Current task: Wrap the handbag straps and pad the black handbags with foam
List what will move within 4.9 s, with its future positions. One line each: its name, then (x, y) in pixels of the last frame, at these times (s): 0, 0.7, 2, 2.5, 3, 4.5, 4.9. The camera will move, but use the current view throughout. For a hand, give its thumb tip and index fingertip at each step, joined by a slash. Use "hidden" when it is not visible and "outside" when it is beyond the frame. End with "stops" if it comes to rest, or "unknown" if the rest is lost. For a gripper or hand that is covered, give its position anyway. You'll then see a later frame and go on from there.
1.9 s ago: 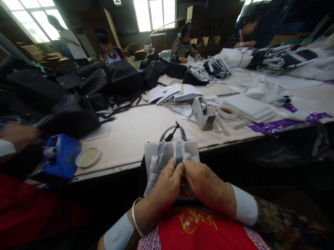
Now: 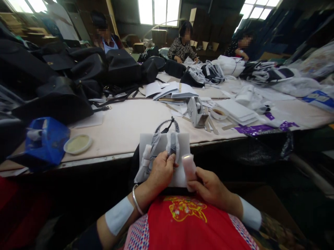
black handbag with foam sheet and wrapped straps: (162, 154) (154, 152) hidden hidden (158, 149) (153, 153) (153, 153)
small white foam roll: (189, 170) (173, 156) hidden hidden (178, 156) (176, 160) (176, 159)
paper strip: (212, 126) (212, 126) (212, 126) (212, 126) (208, 115) (185, 135) (185, 138)
left hand: (174, 155)/(176, 160) (166, 154)/(170, 161) unknown
right hand: (190, 182)/(193, 185) (171, 165)/(174, 169) (213, 123)/(215, 124) (214, 124)/(217, 126) (211, 124)/(211, 127) (177, 118)/(175, 118) (174, 120)/(171, 118)

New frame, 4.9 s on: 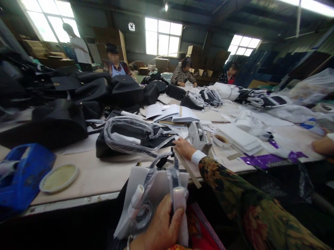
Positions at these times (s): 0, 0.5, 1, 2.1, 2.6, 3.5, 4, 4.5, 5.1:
paper strip: hidden hidden hidden hidden hidden (190, 130) (185, 153) (192, 160) (202, 170)
paper strip: (188, 169) (189, 174) (188, 175) (188, 176) (189, 177) (186, 155) stops
left hand: (180, 211)/(183, 195) (181, 212)/(183, 194) (181, 212)/(183, 195) (181, 211)/(183, 199) (181, 211)/(183, 196) (183, 211)/(185, 201) stops
right hand: (176, 147)/(173, 144) (176, 152)/(174, 150) (177, 152)/(176, 148) (177, 152)/(175, 148) (177, 153)/(175, 151) (190, 136)/(187, 136) (199, 161)/(197, 155) (183, 155)/(184, 153) (196, 152)/(196, 151)

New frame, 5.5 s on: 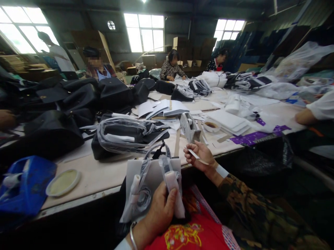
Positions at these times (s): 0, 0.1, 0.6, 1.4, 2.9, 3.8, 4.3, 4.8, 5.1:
small white foam roll: (173, 190) (173, 190) (172, 188) (175, 189) (180, 194) (178, 191) (177, 193) stops
paper strip: (196, 156) (196, 157) (191, 172) hidden hidden hidden hidden hidden (167, 192)
left hand: (176, 188)/(178, 185) (176, 189)/(178, 185) (174, 188)/(176, 192) (176, 194)/(175, 189) (179, 197)/(174, 197) (178, 196)/(173, 196) (177, 196)/(172, 193) (178, 199)/(175, 194) (179, 198)/(174, 195)
right hand: (191, 145)/(189, 148) (190, 150)/(188, 149) (188, 177)/(186, 180) (181, 190)/(176, 197) (172, 194)/(171, 189) (177, 201)/(175, 200) (176, 200)/(172, 196) (172, 200)/(173, 197) (174, 199)/(172, 193)

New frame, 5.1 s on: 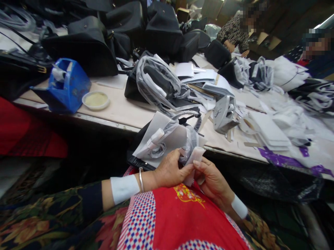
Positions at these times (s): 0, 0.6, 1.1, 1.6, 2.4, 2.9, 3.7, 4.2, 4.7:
small white foam roll: (195, 161) (194, 160) (191, 160) (189, 168) (189, 161) (187, 169) (189, 172) (188, 172) (189, 169)
left hand: (193, 165)/(187, 160) (194, 160)/(188, 167) (193, 160)/(186, 166) (190, 163)/(190, 162) (195, 163)/(188, 163) (194, 164)/(189, 168) (193, 163)/(189, 166) unknown
right hand: (193, 163)/(189, 158) (196, 157)/(194, 168) (202, 167)/(196, 169) (187, 155)/(186, 161) (188, 152)/(185, 158) (182, 153)/(182, 158) (187, 158)/(188, 160) (187, 155)/(189, 158) (184, 161)/(188, 164)

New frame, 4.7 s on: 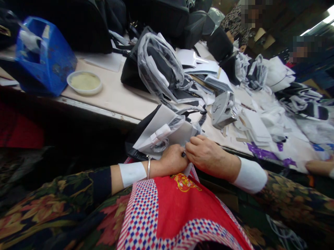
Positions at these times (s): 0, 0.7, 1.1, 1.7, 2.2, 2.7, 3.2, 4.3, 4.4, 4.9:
small white foam roll: (191, 162) (193, 158) (194, 157) (192, 157) (189, 154) (189, 154) (191, 154) (194, 155) stops
right hand: (187, 155)/(191, 158) (196, 162)/(187, 153) (202, 158)/(198, 158) (194, 152)/(196, 158) (219, 141)/(214, 142) unknown

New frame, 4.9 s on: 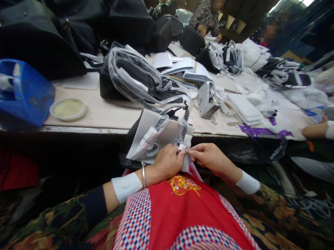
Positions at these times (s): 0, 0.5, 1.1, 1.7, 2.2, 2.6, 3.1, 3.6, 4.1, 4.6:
black handbag with foam sheet and wrapped straps: (159, 138) (159, 140) (161, 138) (161, 139) (161, 139) (161, 140) (164, 139) (162, 137) (162, 144) (164, 143)
paper strip: (183, 147) (183, 147) (180, 149) (183, 149) (182, 150) (181, 152) (187, 156) (186, 152) (185, 150) (183, 151)
left hand: (183, 151)/(179, 156) (183, 151)/(179, 156) (183, 153)/(185, 156) (185, 154)/(185, 156) (189, 161)/(178, 158) (183, 157)/(181, 157) (187, 162)/(188, 150) (181, 159)/(189, 153) (133, 128)/(130, 121) (136, 146)/(136, 137)
right hand: (187, 152)/(189, 158) (188, 151)/(188, 149) (187, 151)/(186, 152) (189, 151)/(187, 157) (183, 167)/(180, 170) (192, 157)/(190, 163) (195, 155)/(187, 149) (185, 148)/(184, 154) (188, 155)/(185, 163) (180, 162)/(180, 167)

